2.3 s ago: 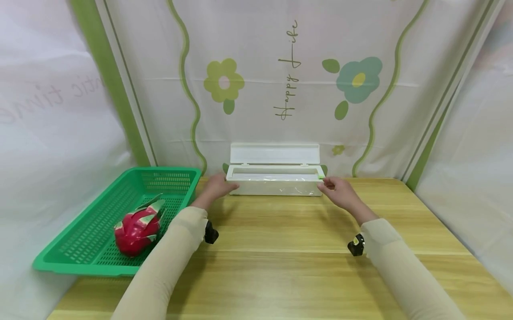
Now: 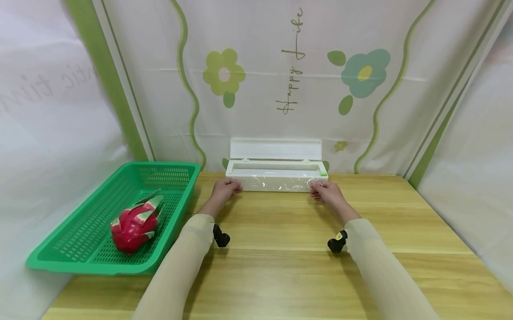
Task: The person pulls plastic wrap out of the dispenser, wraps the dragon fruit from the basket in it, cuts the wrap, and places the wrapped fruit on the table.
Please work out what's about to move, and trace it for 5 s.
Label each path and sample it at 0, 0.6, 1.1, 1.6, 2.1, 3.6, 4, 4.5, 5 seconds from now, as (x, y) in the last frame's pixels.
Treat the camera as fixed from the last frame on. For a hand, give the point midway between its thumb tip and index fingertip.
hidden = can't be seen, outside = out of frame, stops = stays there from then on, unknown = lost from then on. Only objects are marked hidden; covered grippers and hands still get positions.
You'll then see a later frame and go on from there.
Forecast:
clear plastic wrap sheet: (277, 181) (277, 182) (277, 178) (277, 176) (277, 174) (278, 170) stops
left hand: (239, 185) (239, 184) (238, 181) (238, 176) (236, 172) (233, 166) (233, 166) (231, 164) (230, 163)
right hand: (312, 187) (314, 185) (316, 180) (317, 178) (318, 175) (325, 169) (328, 169) (332, 168) (337, 167)

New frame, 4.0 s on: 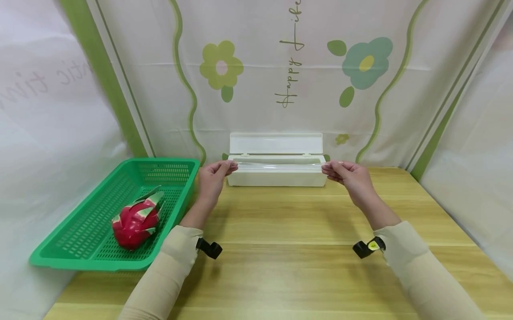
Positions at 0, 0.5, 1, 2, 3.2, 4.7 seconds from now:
clear plastic wrap sheet: (277, 164) (279, 164) (279, 164) (281, 164) (280, 178) (280, 216)
left hand: (232, 162) (230, 160) (228, 159) (223, 161) (219, 188) (223, 250)
right hand: (328, 164) (333, 162) (337, 161) (349, 161) (355, 187) (346, 254)

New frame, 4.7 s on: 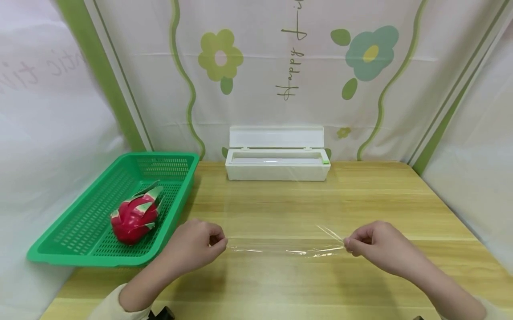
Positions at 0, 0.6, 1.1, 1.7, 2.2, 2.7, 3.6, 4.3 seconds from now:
left hand: (223, 247) (218, 259) (221, 264) (229, 257) (238, 249) (236, 249) (232, 248) (231, 247)
right hand: (348, 250) (340, 266) (341, 269) (339, 269) (329, 247) stops

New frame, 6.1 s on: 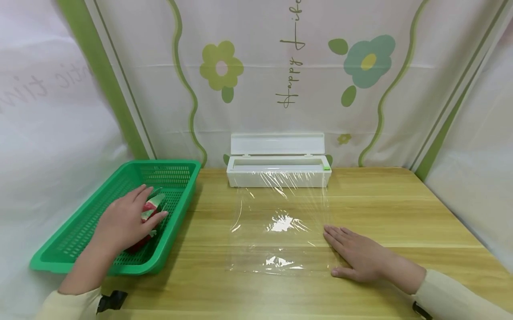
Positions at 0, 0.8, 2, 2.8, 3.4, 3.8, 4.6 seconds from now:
red dragon fruit: (137, 225) (138, 225) (136, 225) (132, 213) (129, 201) (133, 197) (162, 195)
left hand: (156, 204) (141, 211) (142, 221) (136, 210) (136, 196) (135, 193) (167, 192)

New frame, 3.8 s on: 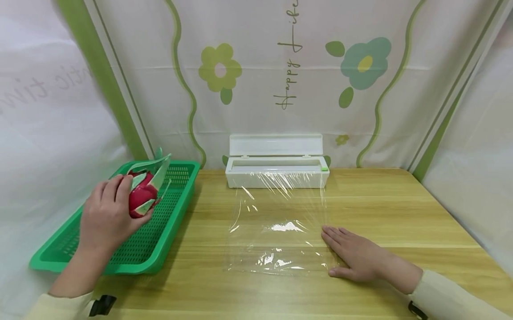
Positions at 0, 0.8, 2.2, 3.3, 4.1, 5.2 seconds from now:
red dragon fruit: (132, 197) (161, 195) (236, 191) (260, 192) (275, 196) (274, 201)
left hand: (134, 193) (166, 192) (239, 194) (265, 194) (280, 201) (280, 206)

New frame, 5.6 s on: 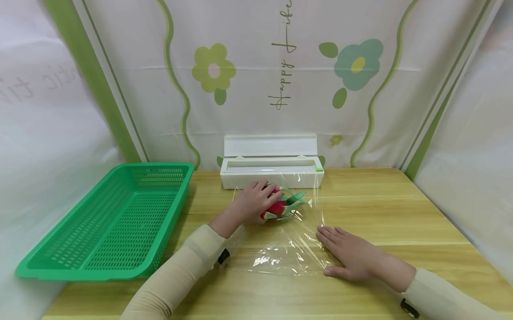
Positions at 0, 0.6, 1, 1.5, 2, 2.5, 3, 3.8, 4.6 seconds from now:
left hand: (275, 208) (274, 208) (275, 212) (277, 214) (279, 218) (277, 217) (269, 218) (246, 237) (227, 262)

